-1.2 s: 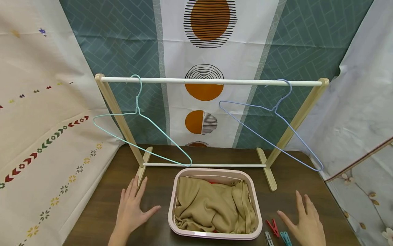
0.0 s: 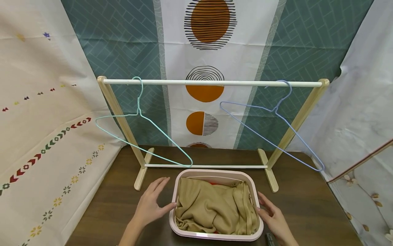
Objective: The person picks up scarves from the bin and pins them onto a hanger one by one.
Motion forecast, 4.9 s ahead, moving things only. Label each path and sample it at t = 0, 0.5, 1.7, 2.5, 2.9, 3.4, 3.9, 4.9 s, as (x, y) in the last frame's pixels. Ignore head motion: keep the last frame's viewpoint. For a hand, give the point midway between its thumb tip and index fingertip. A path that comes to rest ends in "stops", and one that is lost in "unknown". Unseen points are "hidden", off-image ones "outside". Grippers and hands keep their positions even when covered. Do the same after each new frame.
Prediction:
left hand: (171, 192) (182, 191) (190, 211) (189, 206) (185, 192) (181, 191) (180, 198) (188, 208)

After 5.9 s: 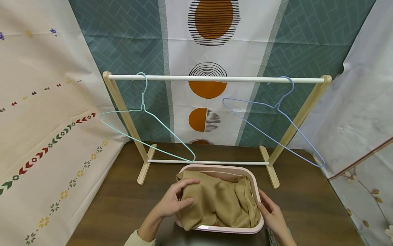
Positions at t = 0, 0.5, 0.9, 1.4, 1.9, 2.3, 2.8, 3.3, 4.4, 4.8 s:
tan fringed scarf: (216, 200) (216, 198) (212, 191) (194, 188) (178, 188) (168, 189) (165, 189) (165, 188) (172, 185) (175, 179)
mint green wire hanger: (145, 126) (145, 126) (145, 126) (145, 126) (145, 126) (145, 126) (145, 126) (145, 127) (162, 116) (175, 116)
left hand: (195, 192) (194, 184) (191, 173) (170, 169) (145, 171) (133, 170) (124, 169) (127, 168) (139, 161) (146, 148)
right hand: (256, 195) (256, 196) (256, 196) (257, 194) (244, 166) (217, 148) (184, 140) (171, 144) (199, 138) (217, 138)

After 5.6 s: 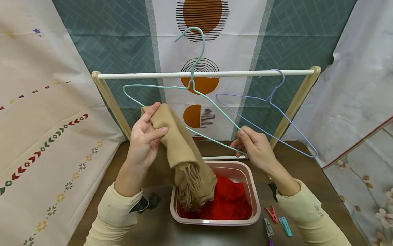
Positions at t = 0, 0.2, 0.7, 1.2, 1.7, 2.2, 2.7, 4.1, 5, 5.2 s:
tan fringed scarf: (183, 157) (183, 156) (186, 141) (193, 136) (192, 150) (190, 156) (189, 161) (191, 157) (191, 160) (189, 160)
mint green wire hanger: (191, 109) (191, 110) (185, 119) (184, 127) (194, 124) (206, 121) (205, 126) (210, 121) (205, 124) (204, 125)
left hand: (160, 116) (164, 107) (181, 90) (199, 83) (218, 114) (216, 116) (194, 122) (135, 147) (150, 142) (147, 139)
right hand: (237, 139) (239, 140) (236, 153) (234, 158) (241, 154) (251, 151) (251, 153) (261, 149) (257, 151) (256, 152)

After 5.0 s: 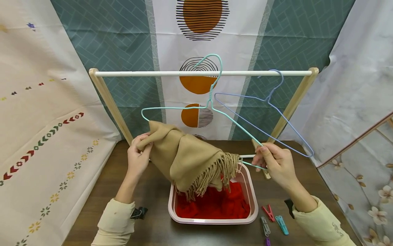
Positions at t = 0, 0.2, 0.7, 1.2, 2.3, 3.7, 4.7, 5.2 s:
tan fringed scarf: (190, 159) (189, 160) (187, 162) (192, 170) (198, 161) (199, 163) (198, 164) (204, 170)
mint green wire hanger: (208, 124) (207, 125) (206, 126) (203, 133) (215, 124) (212, 124) (212, 128) (214, 130)
left hand: (149, 141) (146, 139) (149, 122) (159, 118) (154, 122) (164, 159) (168, 129) (174, 130)
right hand: (257, 151) (256, 152) (253, 154) (255, 160) (262, 155) (267, 145) (265, 150) (272, 153)

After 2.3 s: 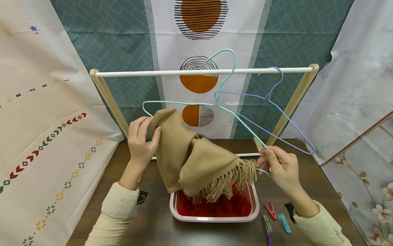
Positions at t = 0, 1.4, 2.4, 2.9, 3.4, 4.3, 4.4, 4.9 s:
tan fringed scarf: (198, 160) (199, 161) (197, 163) (204, 169) (208, 163) (196, 145) (193, 146) (208, 158)
mint green wire hanger: (214, 123) (211, 123) (211, 127) (213, 129) (219, 123) (213, 117) (212, 118) (204, 128)
left hand: (153, 122) (164, 158) (167, 128) (174, 129) (172, 125) (221, 149) (219, 147) (208, 133)
right hand: (261, 153) (266, 143) (264, 148) (270, 151) (272, 146) (259, 143) (256, 144) (248, 148)

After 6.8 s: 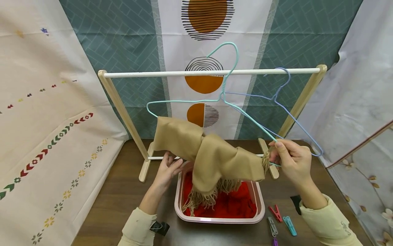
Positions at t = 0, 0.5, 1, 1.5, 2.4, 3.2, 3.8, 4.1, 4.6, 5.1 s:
tan fringed scarf: (211, 157) (209, 158) (207, 160) (212, 167) (206, 169) (209, 166) (211, 157) (208, 157) (207, 157) (209, 160)
mint green wire hanger: (219, 120) (220, 119) (221, 122) (220, 128) (218, 134) (221, 126) (223, 123) (221, 123) (218, 122) (205, 129)
left hand: (177, 154) (179, 153) (172, 144) (178, 123) (176, 122) (177, 130) (212, 167) (214, 159) (211, 150) (212, 139)
right hand: (271, 144) (273, 145) (273, 146) (277, 154) (279, 159) (281, 152) (277, 149) (274, 150) (269, 148) (250, 152)

